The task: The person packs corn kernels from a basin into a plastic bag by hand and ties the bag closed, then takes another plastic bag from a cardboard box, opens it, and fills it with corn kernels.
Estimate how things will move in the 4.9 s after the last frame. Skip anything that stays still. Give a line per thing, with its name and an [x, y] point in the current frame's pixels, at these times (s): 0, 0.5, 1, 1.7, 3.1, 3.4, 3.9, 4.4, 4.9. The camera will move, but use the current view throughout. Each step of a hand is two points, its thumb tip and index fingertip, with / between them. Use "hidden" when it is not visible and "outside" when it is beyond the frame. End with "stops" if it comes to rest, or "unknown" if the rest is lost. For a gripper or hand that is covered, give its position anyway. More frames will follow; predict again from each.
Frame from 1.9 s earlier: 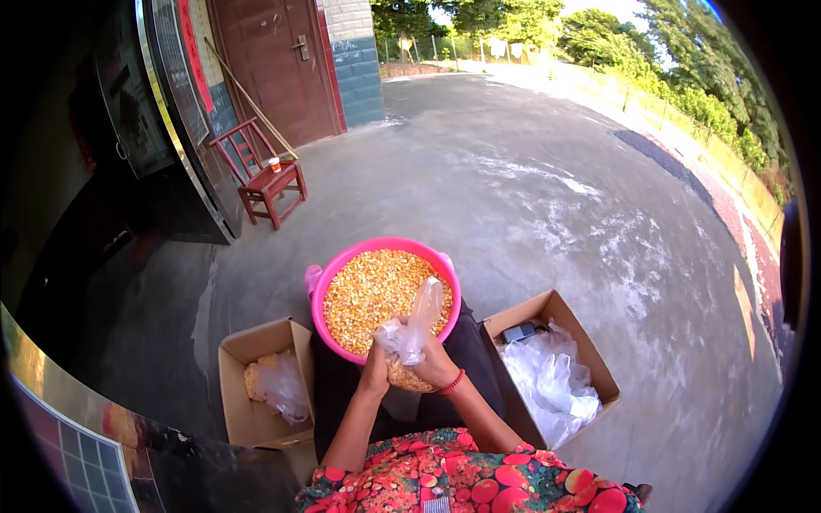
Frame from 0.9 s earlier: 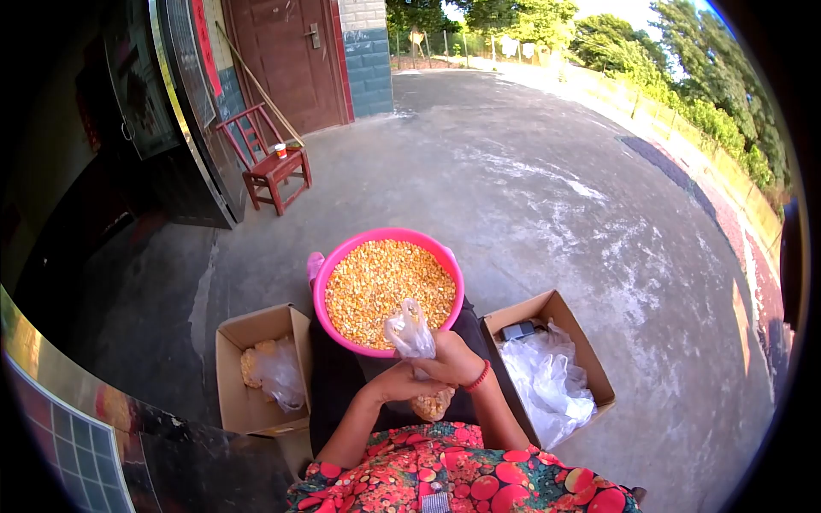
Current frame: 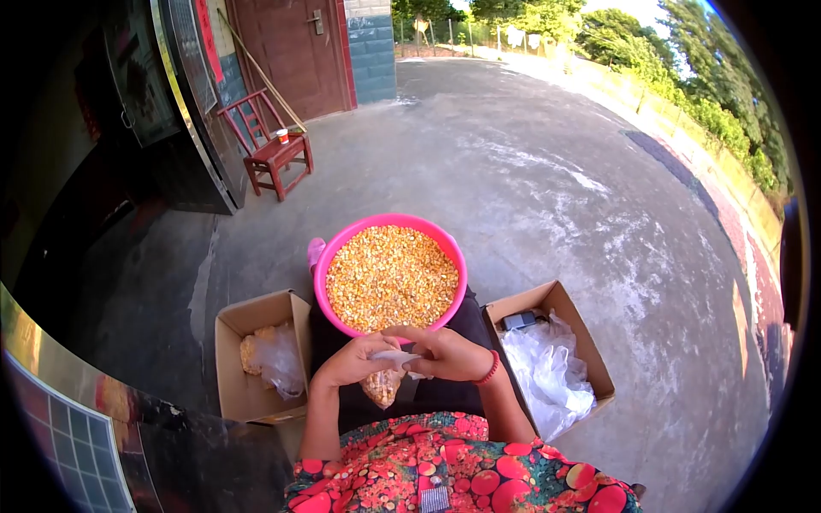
clear plastic bag of corn kernels: [384, 381] [385, 376] [380, 374] [366, 373] [252, 375] [263, 383] stops
left hand: [394, 368]/[403, 352] [400, 361]/[410, 349] [397, 353]/[404, 351] [388, 353]/[394, 339] [277, 361]/[279, 359] [313, 339]/[315, 334] [384, 378]/[387, 374] stops
right hand: [408, 368]/[389, 338] [411, 355]/[393, 326] [412, 350]/[397, 339] [404, 343]/[395, 322] [389, 362]/[383, 358] [392, 373]/[388, 368] [403, 365]/[399, 360] stops

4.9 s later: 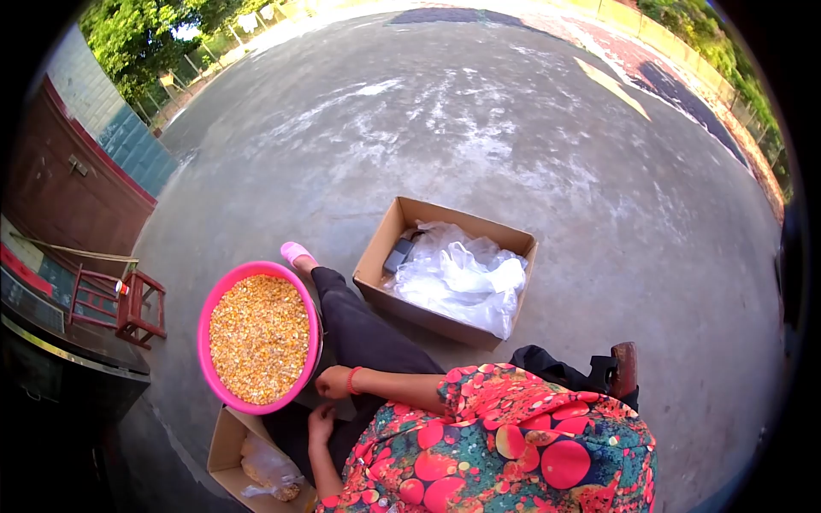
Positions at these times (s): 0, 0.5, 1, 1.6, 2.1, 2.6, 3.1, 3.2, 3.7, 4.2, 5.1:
left hand: [333, 411]/[332, 404] [289, 424]/[294, 420] outside outside unknown
right hand: [326, 394]/[323, 394] [321, 400]/[319, 401] [328, 392]/[324, 390] [327, 394]/[322, 393] [324, 394]/[321, 394] [324, 395]/[323, 393] [322, 396]/[318, 396] [320, 393]/[317, 396] [348, 349]/[344, 349] [343, 339]/[336, 336] [343, 340]/[338, 339]

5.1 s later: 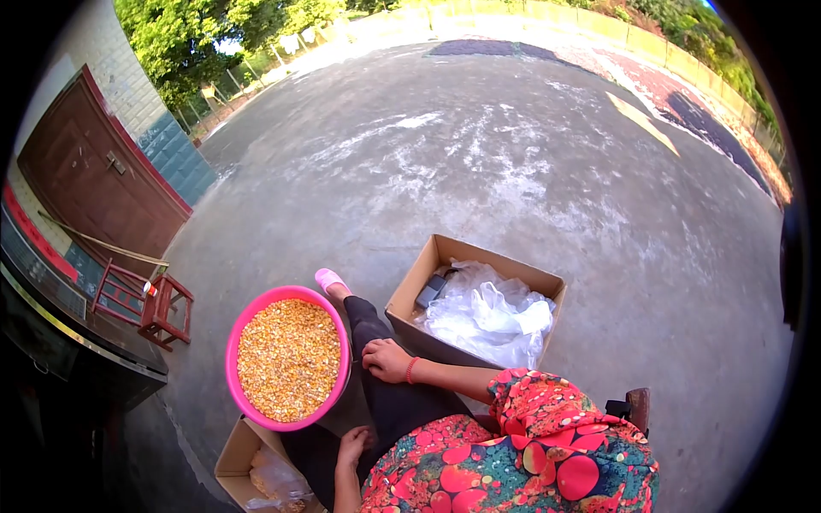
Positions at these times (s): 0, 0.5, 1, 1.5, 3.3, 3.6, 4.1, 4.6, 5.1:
white plastic bag with blue print: [509, 312] [509, 312] [509, 312] [509, 312] [509, 312] [509, 312] [509, 312] [502, 310] [473, 265]

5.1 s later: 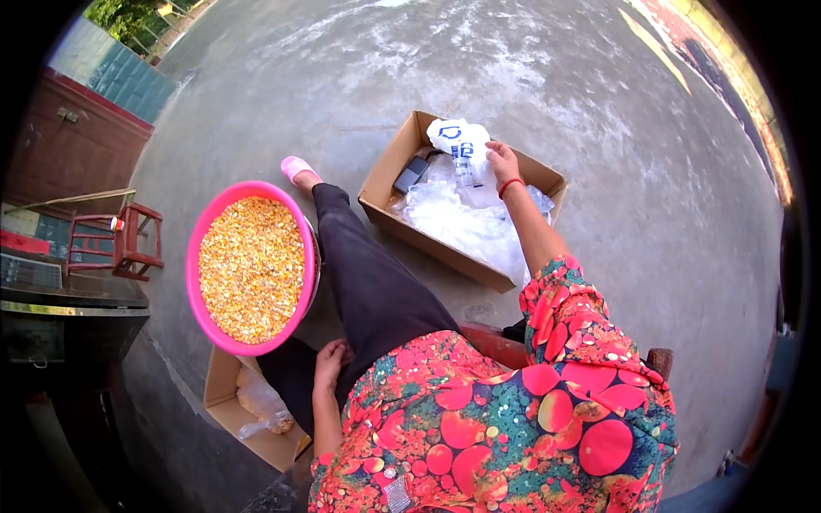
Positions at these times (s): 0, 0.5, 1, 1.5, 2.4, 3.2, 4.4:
white plastic bag with blue print: [463, 147] [310, 184] [259, 323] [250, 322] [282, 322] [308, 331] [278, 308]
left hand: [341, 345]/[347, 341] [317, 311]/[310, 289] [309, 320]/[288, 300] [243, 346]/[240, 322] [228, 426]/[261, 364] [328, 362]/[306, 333] [279, 350]/[271, 352]
right hand: [487, 152]/[483, 144] [366, 174]/[342, 154] [301, 295]/[273, 275] [297, 250]/[287, 252] [318, 203]/[299, 194] [310, 247]/[293, 243] [313, 390]/[289, 387]

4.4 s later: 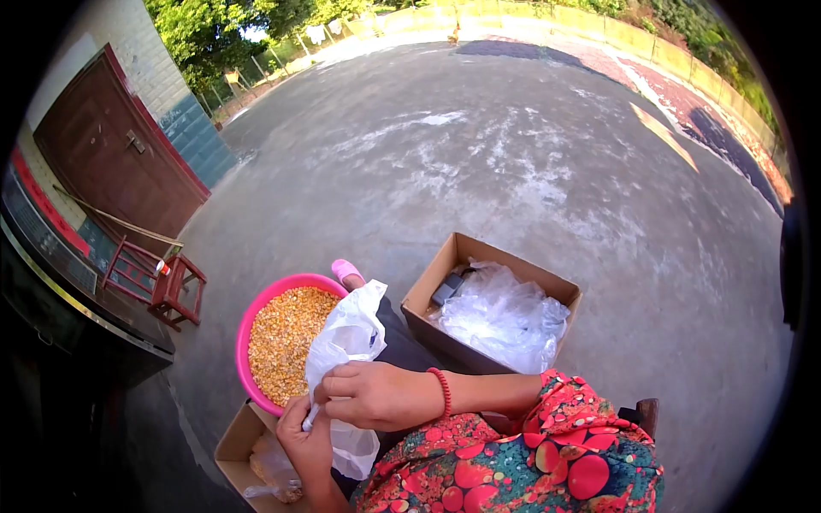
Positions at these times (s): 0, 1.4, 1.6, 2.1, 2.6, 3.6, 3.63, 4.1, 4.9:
white plastic bag with blue print: [346, 359] [348, 361] [353, 342] [364, 352] [365, 363] [363, 357] [363, 363] [337, 313] [350, 385]
left hand: [325, 403]/[317, 403] [339, 418]/[328, 403] [345, 409]/[309, 380] [349, 400]/[312, 374] [342, 420]/[346, 396] [300, 394]/[294, 377] [302, 396]/[293, 377] [316, 408]/[307, 394] [319, 428]/[334, 415]
right hand: [351, 428]/[334, 421] [346, 412]/[333, 399] [343, 393]/[332, 377] [343, 400]/[329, 375] [348, 377]/[333, 360] [341, 416]/[327, 381] [340, 417]/[325, 382] [363, 309]/[352, 305] [363, 305]/[335, 322]

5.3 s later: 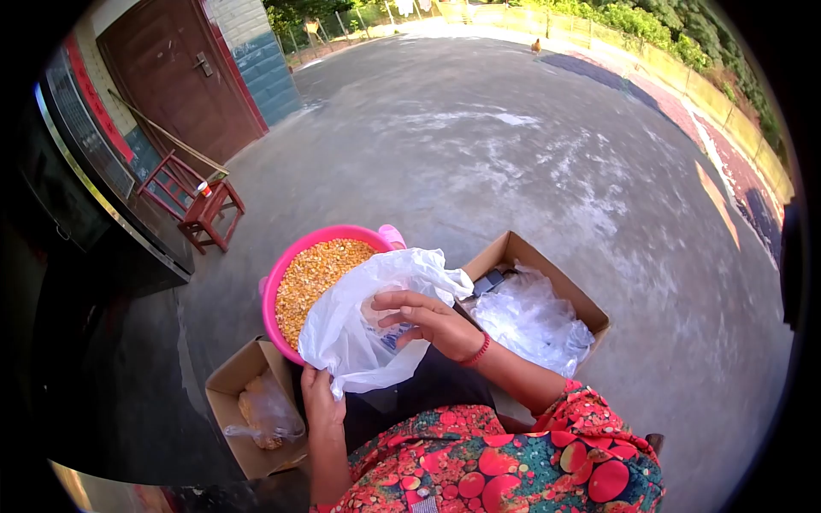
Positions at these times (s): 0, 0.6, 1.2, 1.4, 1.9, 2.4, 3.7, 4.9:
white plastic bag with blue print: [372, 321] [377, 332] [361, 321] [359, 324] [377, 335] [368, 343] [314, 299] [298, 276]
left hand: [332, 361]/[328, 343] [346, 367]/[343, 357] [310, 370]/[306, 357] [310, 369]/[306, 353] [352, 362]/[352, 356] [309, 361]/[320, 353] [263, 318]/[277, 314] [267, 303]/[251, 283]
right hand: [407, 303]/[383, 293] [435, 292]/[426, 282] [424, 325]/[410, 325] [420, 303]/[413, 302] [427, 281]/[413, 277] [414, 304]/[402, 299] [353, 323]/[342, 311] [322, 337]/[316, 330]

